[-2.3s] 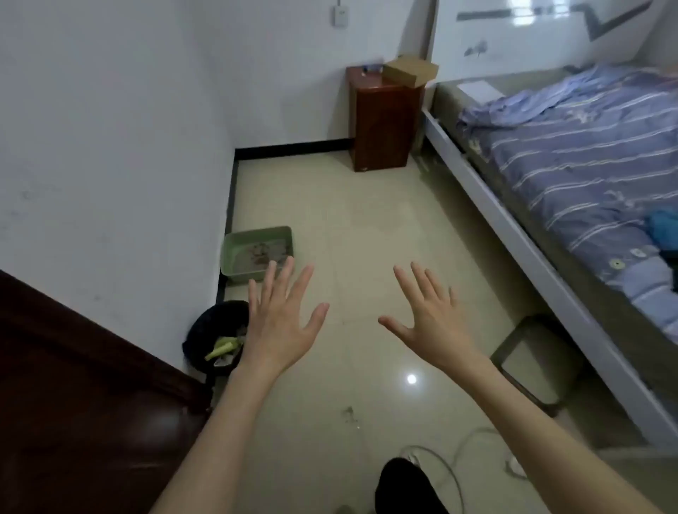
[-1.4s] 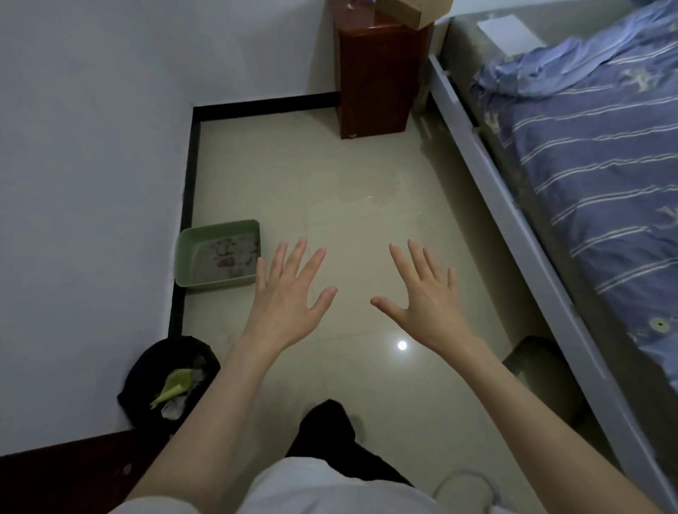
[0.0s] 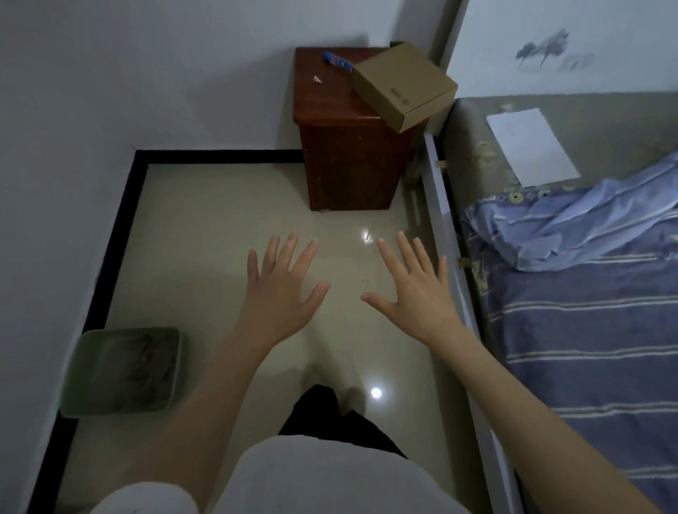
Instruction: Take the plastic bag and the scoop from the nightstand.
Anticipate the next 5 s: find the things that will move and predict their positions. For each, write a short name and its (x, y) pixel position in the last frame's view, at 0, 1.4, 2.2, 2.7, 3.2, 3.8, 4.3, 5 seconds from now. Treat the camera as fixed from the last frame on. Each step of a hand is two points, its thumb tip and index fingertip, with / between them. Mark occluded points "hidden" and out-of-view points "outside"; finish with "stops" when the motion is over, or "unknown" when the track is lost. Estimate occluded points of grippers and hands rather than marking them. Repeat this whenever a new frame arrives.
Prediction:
red-brown wooden nightstand door: (353, 183) (353, 183) (352, 179) (355, 187) (358, 187) (374, 203) (395, 217) (423, 222)
left hand: (326, 282)/(312, 237) (313, 167)/(297, 157) (316, 165)/(308, 152) (309, 169)/(309, 170) (307, 170)/(308, 175) (345, 217)/(342, 221) (389, 234)/(388, 226) (352, 215)/(348, 204)
right hand: (362, 289)/(382, 233) (325, 135)/(326, 113) (327, 138)/(326, 111) (322, 162)/(320, 147) (324, 175)/(325, 167) (352, 208)/(350, 208) (391, 221)/(393, 204) (403, 209)/(415, 197)

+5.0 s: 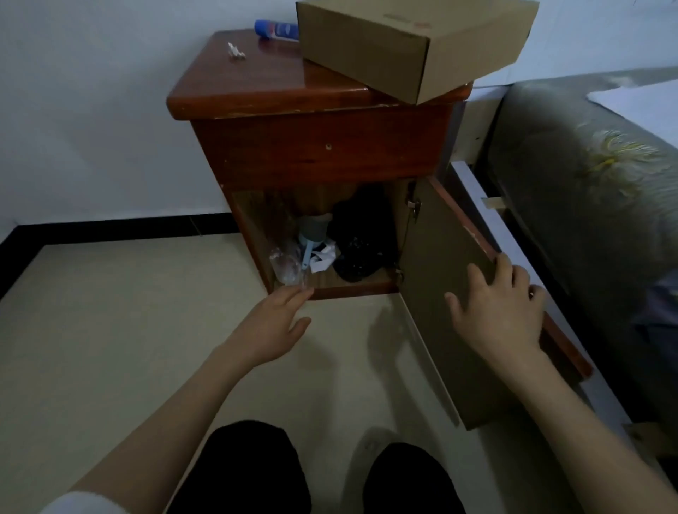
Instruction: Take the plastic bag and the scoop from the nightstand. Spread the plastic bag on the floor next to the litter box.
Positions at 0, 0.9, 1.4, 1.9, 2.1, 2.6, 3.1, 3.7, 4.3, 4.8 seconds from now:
red-brown wooden nightstand door: (471, 313) (482, 301) (482, 301) (482, 301) (482, 301) (482, 301) hidden hidden hidden hidden
clear plastic bag with red print: (285, 263) (285, 263) (296, 259) (300, 288) (308, 325) (89, 342) hidden hidden hidden hidden
light blue plastic scoop: (311, 233) (304, 232) (307, 235) (331, 257) (317, 271) (80, 212) hidden hidden hidden hidden
left hand: (314, 316)/(311, 287) (296, 280)/(287, 251) (282, 258)/(283, 259) (273, 283)/(275, 295) (256, 310)/(264, 316) outside unknown
right hand: (445, 292)/(470, 261) (310, 255)/(308, 257) (309, 265)/(307, 266) (337, 287)/(335, 291) (330, 301)/(338, 305) (174, 257)/(195, 268) unknown

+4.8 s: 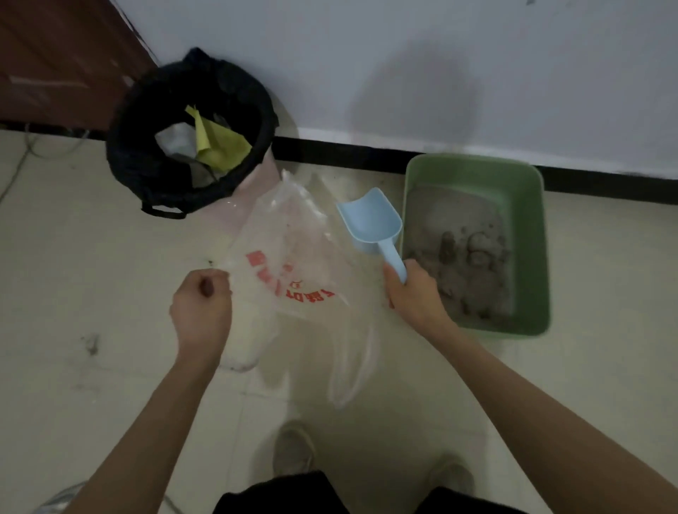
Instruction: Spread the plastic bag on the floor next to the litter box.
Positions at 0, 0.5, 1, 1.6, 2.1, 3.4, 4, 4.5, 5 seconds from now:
clear plastic bag with red print: (297, 276) (306, 261) (303, 260) (280, 269) (299, 279) (299, 289) (299, 304) (303, 304) (308, 303)
light blue plastic scoop: (375, 226) (361, 243) (359, 236) (348, 248) stops
left hand: (219, 274)/(228, 274) (260, 288)/(255, 277) (273, 296)/(267, 261) (252, 291)/(251, 286) (306, 283)/(275, 252) (244, 300)/(246, 286) (250, 296)/(236, 270) (250, 289)/(259, 313) (298, 328)/(310, 322)
right hand: (386, 262)/(391, 279) (359, 265)/(364, 271) (353, 268)/(362, 266) (314, 277)/(316, 272) (314, 266)/(316, 268) (347, 265)/(344, 267) (322, 304)/(335, 298) (329, 263)/(355, 258) (336, 294)/(327, 281)

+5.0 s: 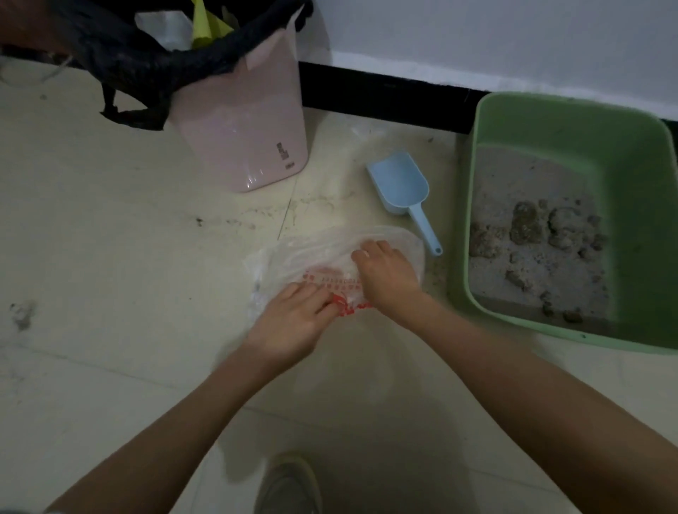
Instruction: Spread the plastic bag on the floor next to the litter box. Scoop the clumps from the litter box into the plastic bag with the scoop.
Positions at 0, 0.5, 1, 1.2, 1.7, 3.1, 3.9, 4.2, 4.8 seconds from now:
clear plastic bag with red print: (331, 273) (344, 266) (336, 253) (332, 251) (336, 240) (355, 236) stops
light blue plastic scoop: (403, 190) (403, 190) (399, 181) (399, 186) (425, 141) (593, 259) (556, 242) (562, 228) (570, 234)
oblong brown litter clump: (525, 224) (525, 224) (525, 224) (525, 224) (525, 224) (525, 224) (523, 204) (535, 185) (545, 240)
left hand: (312, 312)/(329, 305) (306, 298)/(315, 224) (328, 286)/(323, 247) (343, 329)/(350, 282) (360, 286)/(359, 262) (490, 262)/(483, 213) (486, 260)/(484, 212) (481, 257)/(482, 212) (478, 257)/(482, 213)
right hand: (369, 271)/(356, 252) (373, 303)/(363, 241) (406, 209)/(410, 196) (412, 229)/(425, 219) (428, 198)/(428, 190) (586, 276)/(593, 303) (560, 260)/(547, 260) (558, 256)/(546, 256) (571, 267)/(564, 273)

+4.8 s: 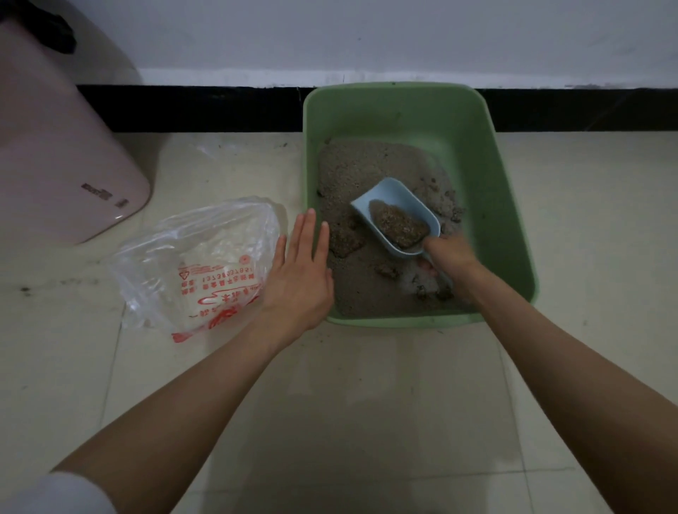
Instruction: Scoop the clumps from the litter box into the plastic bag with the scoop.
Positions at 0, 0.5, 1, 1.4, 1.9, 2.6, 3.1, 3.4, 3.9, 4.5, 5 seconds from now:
light blue plastic scoop: (400, 220) (369, 198) (360, 193) (352, 185) (351, 183) (349, 182) (357, 188) (366, 195) (393, 197) (326, 179) (215, 291)
oblong brown litter clump: (400, 226) (375, 204) (339, 205) (337, 201) (337, 198) (336, 200) (338, 202) (342, 207) (361, 188) (299, 165) (223, 280)
left hand: (328, 262)/(320, 215) (326, 260)/(307, 213) (329, 264)/(309, 212) (330, 264)/(310, 212) (329, 263)/(310, 213) (329, 264)/(311, 215) (328, 263)/(311, 213) (329, 264)/(312, 213) (329, 264)/(312, 213) (276, 287)/(262, 246) (153, 306)/(122, 288)
right hand: (425, 248)/(418, 256) (403, 200)/(408, 219) (377, 176)/(398, 186) (366, 159)/(386, 166) (362, 149)/(375, 158) (370, 153)/(380, 158) (366, 167)/(395, 175) (391, 178)/(409, 194) (420, 203)/(418, 221) (363, 191)/(364, 218) (234, 291)/(239, 316)

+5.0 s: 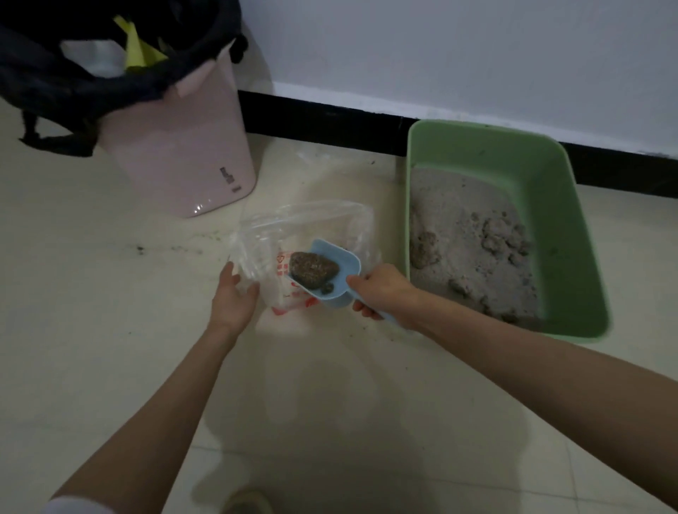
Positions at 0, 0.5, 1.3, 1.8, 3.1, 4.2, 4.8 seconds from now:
clear plastic bag with red print: (299, 252) (296, 230) (307, 228) stops
light blue plastic scoop: (333, 273) (361, 239) (488, 286) (447, 250) (470, 231) (463, 216) (463, 207)
oblong brown litter clump: (312, 269) (293, 248) stops
rounded brown litter clump: (425, 250) (425, 250) (425, 250) (430, 231) (477, 239) (459, 224) (442, 217)
left hand: (257, 281)/(230, 261) (263, 284)/(253, 256) (414, 261)/(395, 226) stops
right hand: (349, 276)/(350, 298) (392, 242)/(401, 264) (516, 283)/(526, 304) (464, 266)/(455, 274) (510, 229)/(511, 243) (493, 209)/(498, 224) (489, 196)/(501, 207)

